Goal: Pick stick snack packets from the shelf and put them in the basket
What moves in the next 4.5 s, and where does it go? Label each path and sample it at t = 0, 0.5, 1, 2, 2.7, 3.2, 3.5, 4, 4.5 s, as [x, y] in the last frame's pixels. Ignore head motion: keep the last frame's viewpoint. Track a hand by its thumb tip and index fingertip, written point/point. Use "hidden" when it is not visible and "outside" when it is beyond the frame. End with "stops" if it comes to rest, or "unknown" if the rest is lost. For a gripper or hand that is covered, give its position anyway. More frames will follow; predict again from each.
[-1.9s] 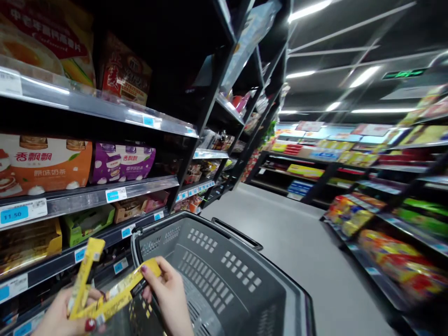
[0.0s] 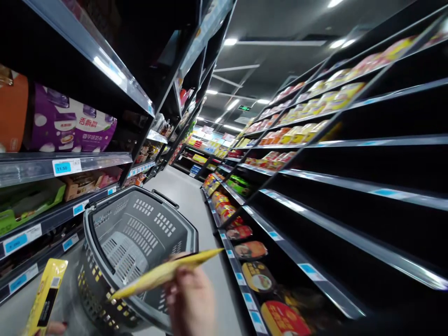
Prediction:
yellow stick packet: hidden [10, 332] [6, 322] [33, 308] [45, 311] [82, 315] [83, 308] [127, 281] hidden

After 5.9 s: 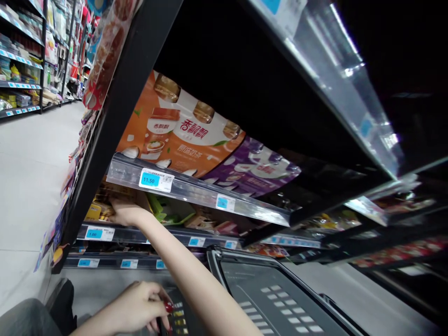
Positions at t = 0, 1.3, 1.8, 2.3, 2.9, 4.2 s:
yellow stick packet: hidden hidden hidden hidden [180, 306] [200, 299]
yellow stick packet: hidden hidden hidden [115, 258] [166, 291] [154, 272]
left hand: [168, 307]/[174, 309] [167, 312]/[169, 320] [167, 310]/[163, 307] unknown
right hand: [108, 220]/[107, 203] [108, 217]/[110, 205] [119, 199]/[126, 186] [117, 262]/[108, 269] [186, 302]/[192, 275] [200, 298]/[196, 298]

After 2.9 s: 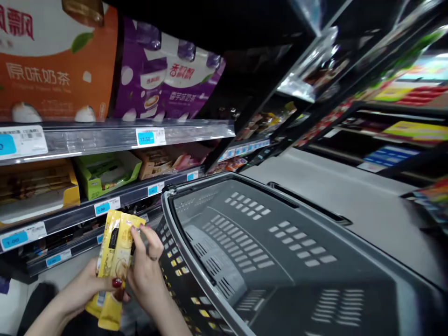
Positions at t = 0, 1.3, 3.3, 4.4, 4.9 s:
yellow stick packet: [122, 266] [144, 248] [123, 272] [164, 323] hidden
yellow stick packet: hidden [108, 251] hidden hidden [106, 278]
yellow stick packet: [106, 259] [95, 246] hidden hidden [93, 268]
left hand: [125, 284]/[126, 271] [115, 264]/[117, 256] unknown
right hand: [134, 256]/[129, 230] [142, 248]/[143, 248] [152, 279]/[148, 281] [172, 325]/[168, 318] unknown

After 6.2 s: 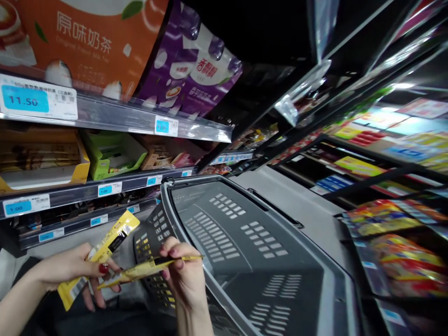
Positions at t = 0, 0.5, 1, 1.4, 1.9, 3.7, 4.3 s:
yellow stick packet: [148, 269] [127, 248] [129, 257] [138, 248] [159, 269] hidden hidden
yellow stick packet: [99, 258] [57, 209] [72, 217] [90, 243] [95, 239] [118, 251] [123, 255]
left hand: [115, 262]/[120, 264] [95, 237]/[87, 226] [97, 236]/[91, 233] [106, 243]/[105, 241] [115, 247]/[112, 247] [120, 252]/[124, 261] [102, 268]/[102, 263]
right hand: [174, 258]/[171, 252] [168, 252]/[162, 245] [173, 248]/[168, 244] [193, 255]/[181, 247] [221, 283]/[208, 284] unknown

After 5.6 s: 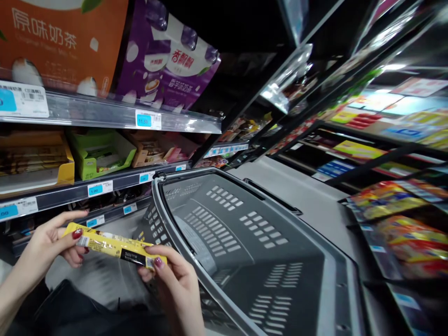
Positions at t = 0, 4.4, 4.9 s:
right hand: [151, 259]/[147, 250] [39, 162]/[42, 151] [40, 150]/[51, 151]

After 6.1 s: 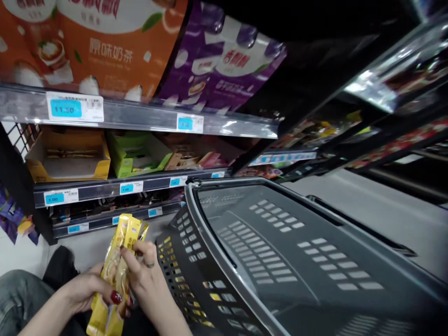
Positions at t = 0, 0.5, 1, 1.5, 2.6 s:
bunch of yellow stick packets: [116, 273] [119, 258] [116, 264] [117, 267] [107, 262]
yellow stick packet: hidden [135, 255] [146, 256] [137, 245] [117, 246]
left hand: [115, 305]/[127, 280] [125, 286]/[124, 262] [126, 270]/[113, 235] [127, 269]/[127, 263] [113, 243]/[113, 236]
right hand: [128, 261]/[117, 248] [120, 254]/[121, 250] [151, 239]/[146, 237] [147, 239]/[147, 240] [139, 238]/[140, 244]

